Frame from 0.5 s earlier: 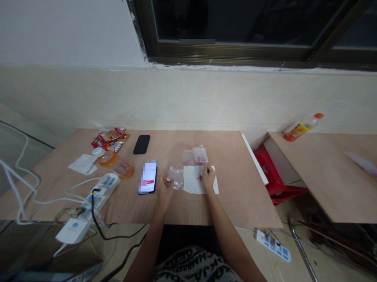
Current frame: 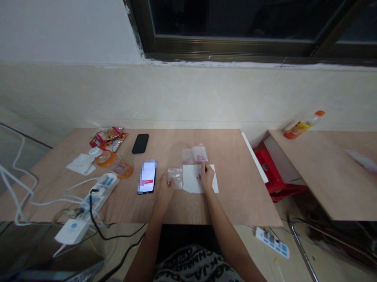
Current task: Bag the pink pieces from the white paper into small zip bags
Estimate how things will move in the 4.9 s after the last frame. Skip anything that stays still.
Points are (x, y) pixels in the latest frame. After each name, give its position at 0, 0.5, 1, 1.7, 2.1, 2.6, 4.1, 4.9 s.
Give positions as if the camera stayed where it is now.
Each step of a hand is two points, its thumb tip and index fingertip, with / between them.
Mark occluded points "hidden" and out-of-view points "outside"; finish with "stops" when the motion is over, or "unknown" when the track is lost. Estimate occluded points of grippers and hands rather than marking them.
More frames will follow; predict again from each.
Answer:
small clear zip bag: (187, 157) (187, 157) (187, 157) (187, 157) (187, 157) (187, 157) (187, 163) (192, 169)
left hand: (171, 179)/(168, 174) (179, 175)/(177, 170) (181, 176)/(181, 170) (181, 176)/(181, 170) (181, 176)/(181, 170) (181, 173)/(182, 170) (184, 162)/(184, 164) (192, 174)/(192, 174)
right hand: (204, 163)/(202, 171) (205, 163)/(203, 171) (207, 162)/(203, 169) (217, 161)/(210, 165) (207, 170)/(202, 179) (208, 167)/(203, 173) (201, 173)/(197, 174) (197, 176)/(198, 180)

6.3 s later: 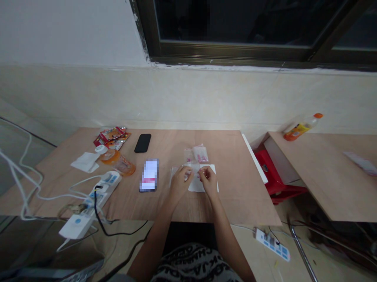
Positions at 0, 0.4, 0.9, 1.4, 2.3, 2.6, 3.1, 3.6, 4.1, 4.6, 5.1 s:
small clear zip bag: (194, 170) (191, 172) (191, 174) (190, 176) (190, 179) (190, 180) (179, 173) stops
left hand: (192, 173)/(193, 172) (189, 171)/(189, 164) (191, 169)/(192, 165) (189, 171)/(188, 164) (189, 173)/(189, 172) (190, 181)/(191, 177) (180, 175)/(177, 170) (176, 177)/(175, 173) (176, 178)/(176, 174) (175, 177)/(175, 172) (183, 171)/(183, 166)

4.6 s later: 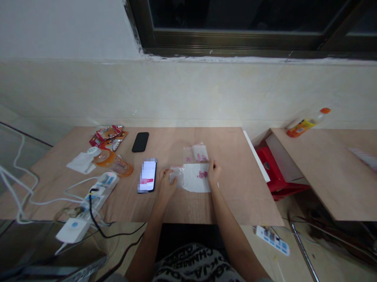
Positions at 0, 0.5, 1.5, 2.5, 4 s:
small clear zip bag with pink pieces: (188, 154) (188, 154) (188, 154) (191, 156) (187, 166)
left hand: (174, 177)/(174, 172) (182, 171)/(182, 167) (202, 166)/(205, 159) (204, 167)/(207, 159) (180, 165)/(175, 162)
right hand: (212, 160)/(210, 168) (212, 160)/(210, 169) (208, 160)/(205, 167) (212, 160)/(208, 165) (199, 170)/(198, 173)

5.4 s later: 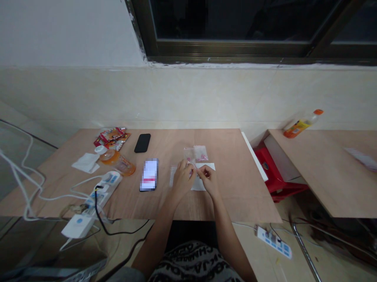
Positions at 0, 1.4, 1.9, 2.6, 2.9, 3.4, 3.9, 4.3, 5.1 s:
small clear zip bag with pink pieces: (191, 164) (191, 169) (192, 171) (193, 170) (194, 169) (194, 169) (195, 170) (193, 170) (177, 168)
left hand: (194, 169)/(195, 173) (188, 168)/(187, 161) (187, 167)/(182, 154) (196, 173)/(191, 159) (192, 169)/(190, 161) (192, 167)/(191, 159) (195, 170)/(195, 163) (195, 171)/(197, 172) (180, 178)/(177, 170)
right hand: (196, 169)/(197, 175) (201, 166)/(200, 172) (202, 165)/(202, 171) (203, 166)/(204, 172) (203, 165)/(204, 172) (203, 166)/(203, 173) (203, 167)/(204, 173) (203, 166)/(204, 174) (222, 161)/(218, 171)

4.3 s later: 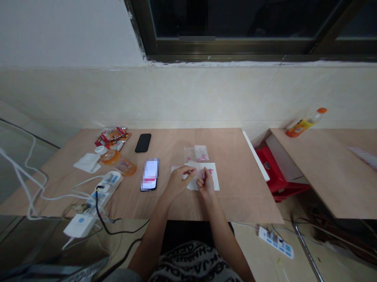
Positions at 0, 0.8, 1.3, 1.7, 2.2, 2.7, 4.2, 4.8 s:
small clear zip bag with pink pieces: (193, 170) (176, 168) (176, 172) (178, 172) (178, 166) (172, 176) stops
left hand: (196, 172)/(198, 172) (181, 178)/(178, 170) (180, 190)/(176, 180) (181, 190)/(178, 182) (188, 175)/(189, 171) (201, 172)/(198, 164) (200, 168)/(196, 159) (188, 155)/(189, 150)
right hand: (203, 166)/(204, 174) (223, 161)/(219, 171) (217, 159)/(215, 169) (217, 158)/(213, 168) (215, 158)/(211, 166) stops

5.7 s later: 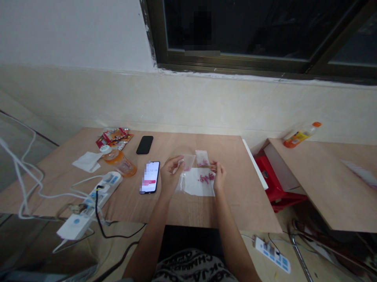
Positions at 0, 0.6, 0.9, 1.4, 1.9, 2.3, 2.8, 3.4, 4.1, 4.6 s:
small clear zip bag with pink pieces: (186, 162) (191, 167) (193, 168) (193, 168) (194, 168) (196, 169) (196, 168) (196, 169) (197, 168) (199, 166)
left hand: (184, 163)/(183, 158) (184, 164)/(182, 158) (193, 171)/(192, 168) (196, 174)/(197, 175) (196, 173)/(197, 175) (197, 172)/(197, 173) (193, 172)/(194, 166) (195, 174)/(196, 166) (198, 175)/(192, 160) (197, 175)/(197, 168)
right hand: (218, 163)/(211, 164) (199, 175)/(197, 177) (199, 175)/(199, 178) (197, 177)/(198, 181) (200, 172)/(200, 178) (205, 170)/(206, 172) (207, 170)/(202, 172) (204, 169)/(200, 172) (204, 168)/(203, 176) (205, 169)/(203, 176)

